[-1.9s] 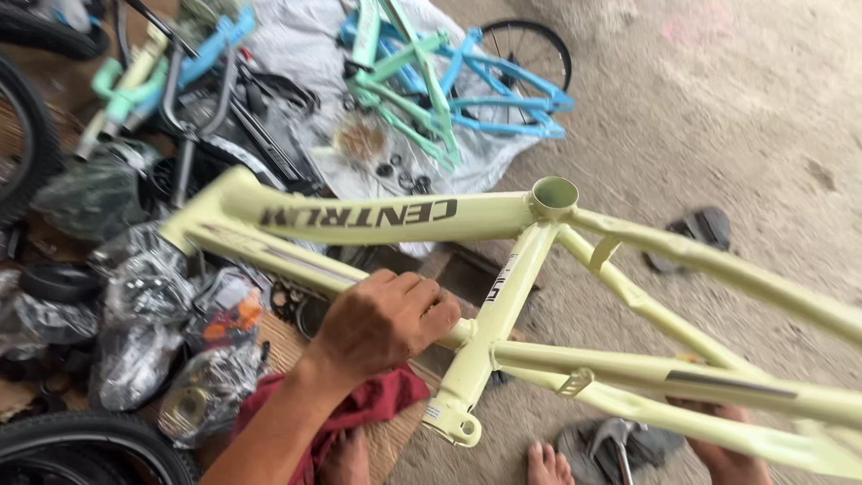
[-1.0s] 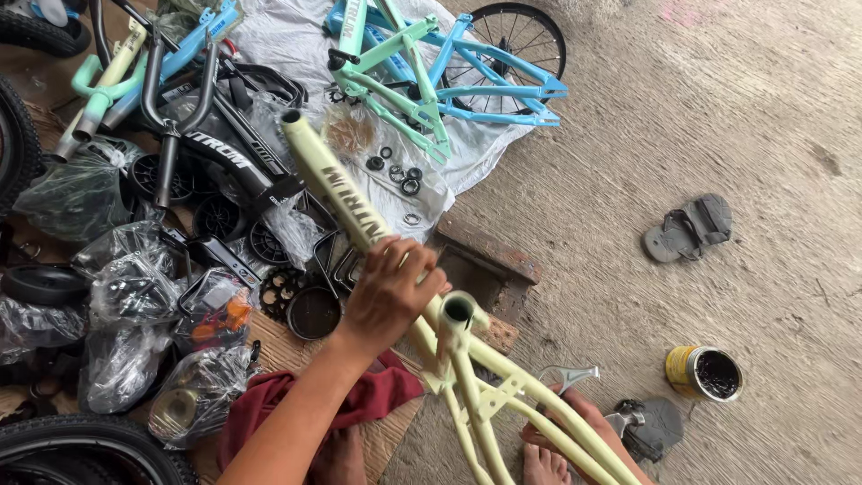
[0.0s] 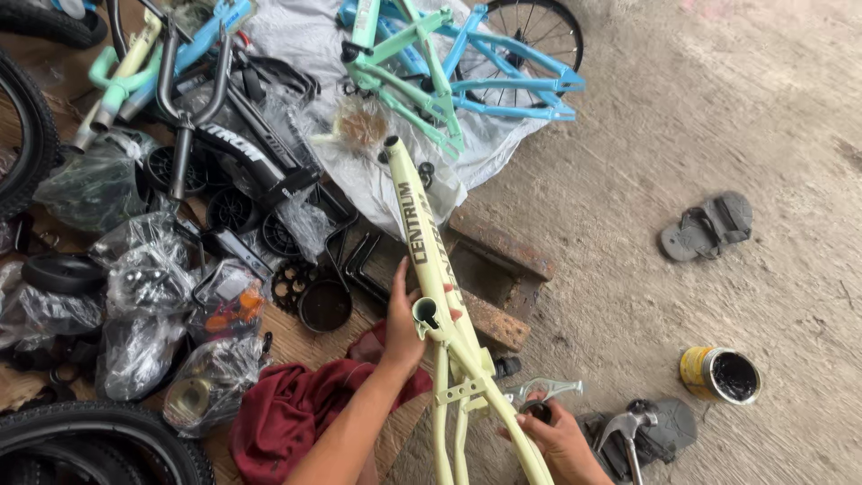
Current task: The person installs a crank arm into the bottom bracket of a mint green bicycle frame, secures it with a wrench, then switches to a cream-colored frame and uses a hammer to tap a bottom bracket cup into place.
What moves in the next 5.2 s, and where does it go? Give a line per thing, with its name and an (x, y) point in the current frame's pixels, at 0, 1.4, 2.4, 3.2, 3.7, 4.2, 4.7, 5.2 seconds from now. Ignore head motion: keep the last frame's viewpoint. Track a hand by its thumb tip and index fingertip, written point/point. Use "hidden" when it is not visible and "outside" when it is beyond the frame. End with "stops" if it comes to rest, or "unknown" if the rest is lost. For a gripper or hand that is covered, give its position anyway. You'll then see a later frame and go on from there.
cream bicycle frame: (434, 296) (439, 350) (437, 315) stops
silver metal ring bracket: (541, 392) (532, 389) (536, 394) (534, 352) (493, 365) (490, 350) (487, 352) (480, 359)
black bottom bracket cup: (536, 412) (550, 406) (555, 389) hidden hidden (528, 329) (534, 329) (538, 337)
left hand: (458, 290)/(415, 233) (411, 340)/(399, 341) (398, 294)/(393, 303) (392, 318)/(364, 294) (482, 381)/(473, 352) (469, 354)/(468, 348) (457, 369)/(454, 352) (453, 371)/(449, 351)
right hand: (521, 411)/(525, 402) (543, 409)/(556, 381) (542, 390)/(546, 367) (559, 349)/(554, 353) (501, 349)/(506, 353) (515, 337)/(513, 320) (518, 352)/(515, 317) (519, 363)/(522, 327)

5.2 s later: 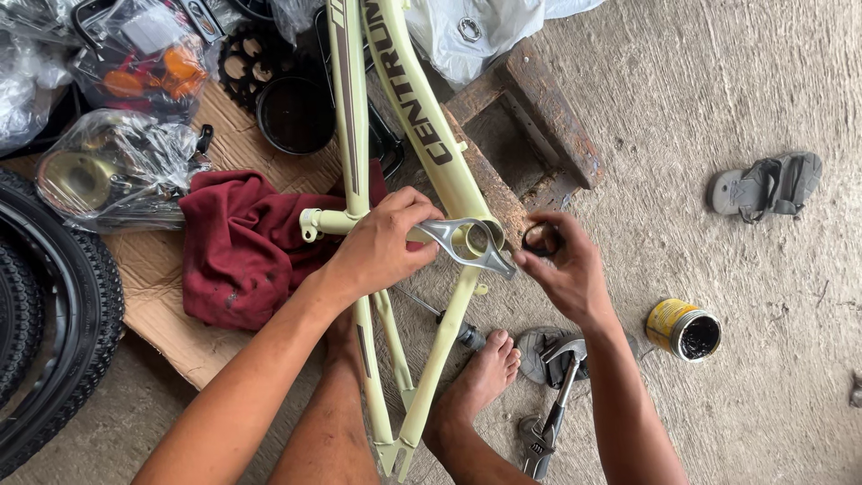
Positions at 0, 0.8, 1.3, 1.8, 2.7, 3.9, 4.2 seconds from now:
silver metal ring bracket: (469, 241) (487, 239) (491, 238) (494, 244) (492, 235) stops
black bottom bracket cup: (541, 238) (547, 264) (550, 262) (561, 258) (587, 247) (486, 235) (490, 236)
left hand: (435, 245)/(438, 222) (457, 244)/(453, 226) (463, 245)/(457, 230) (458, 222)/(457, 217) (461, 244)/(459, 216) (489, 265)/(487, 213) (483, 266)/(487, 211)
right hand: (511, 260)/(527, 220) (519, 271)/(524, 253) (523, 267)/(526, 252) (534, 254)/(534, 251) (596, 246)/(605, 230) (513, 227)/(522, 210) (604, 250)/(605, 240)

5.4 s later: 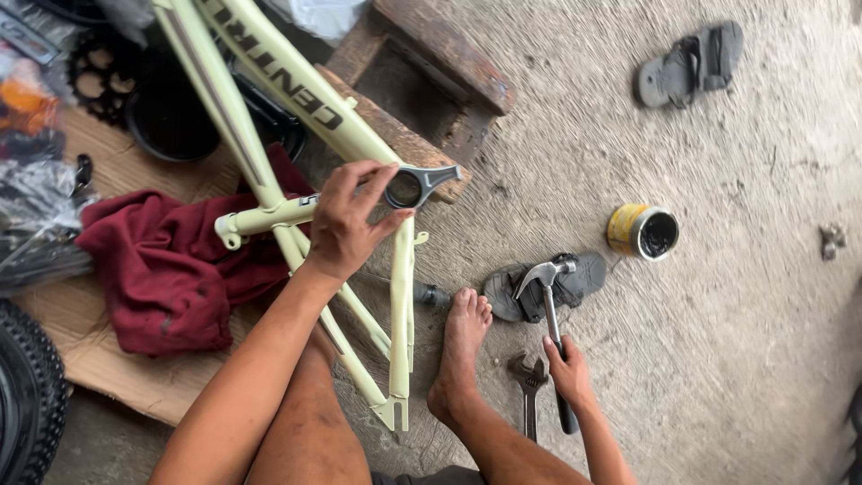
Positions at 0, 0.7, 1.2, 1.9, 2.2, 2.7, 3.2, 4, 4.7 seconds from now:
silver metal ring bracket: (412, 186) (429, 183) (422, 187) (426, 184) (448, 188) (435, 192) (427, 193) (441, 195) (433, 197)
black bottom bracket cup: (403, 189) (390, 193) (371, 204) stops
claw hammer: (554, 330) (525, 266) (537, 208) (507, 204) (623, 193) (576, 227) (526, 222) (591, 233) (545, 246)
left hand: (413, 213)/(391, 163) (432, 216)/(413, 159) (390, 203)/(376, 170) (401, 201)/(396, 184) (403, 203)/(400, 186) (394, 207)/(390, 192) stops
right hand: (539, 331)/(549, 344) (555, 294)/(556, 262) (587, 225)/(606, 215) (557, 211)/(579, 203) (650, 200)/(656, 191) (613, 248)/(628, 243) (563, 242)/(586, 233) (613, 239)/(623, 228) (577, 266)/(593, 263)

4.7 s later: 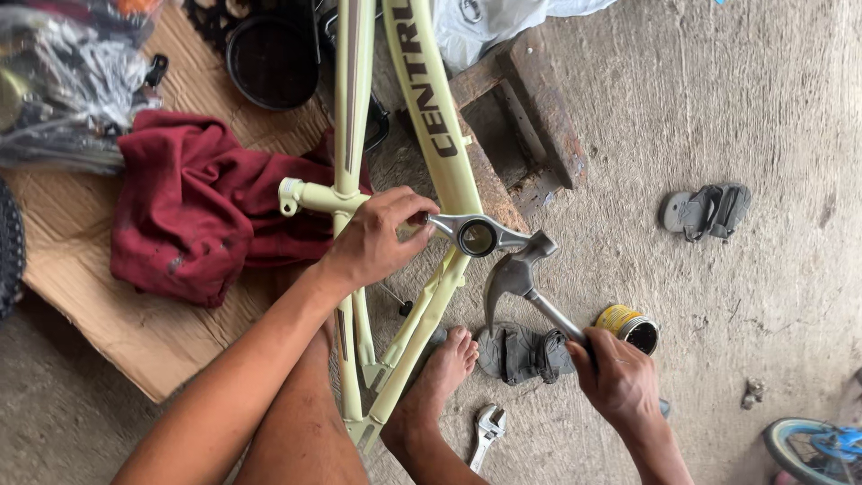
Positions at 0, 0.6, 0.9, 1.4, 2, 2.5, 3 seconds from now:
silver metal ring bracket: (477, 234) (478, 239) (476, 240) (473, 241) (470, 236) (476, 239) (547, 218)
black bottom bracket cup: (475, 237) (489, 239) (490, 240) (491, 236) (494, 237) (508, 233) (486, 224)
claw hammer: (555, 317) (544, 337) (539, 336) (534, 335) (546, 218) (551, 207) (664, 211)
left hand: (433, 232)/(435, 212) (464, 267)/(475, 219) (460, 263)/(473, 218) (456, 260)/(473, 218) (451, 263)/(465, 220) (474, 264)/(457, 241) (465, 259)/(442, 236)
right hand: (571, 344)/(584, 346) (548, 369)/(550, 371) (543, 369)/(543, 371) (539, 369)/(539, 371) (492, 248)/(518, 246) (513, 236)/(519, 237) (600, 231)/(603, 236)

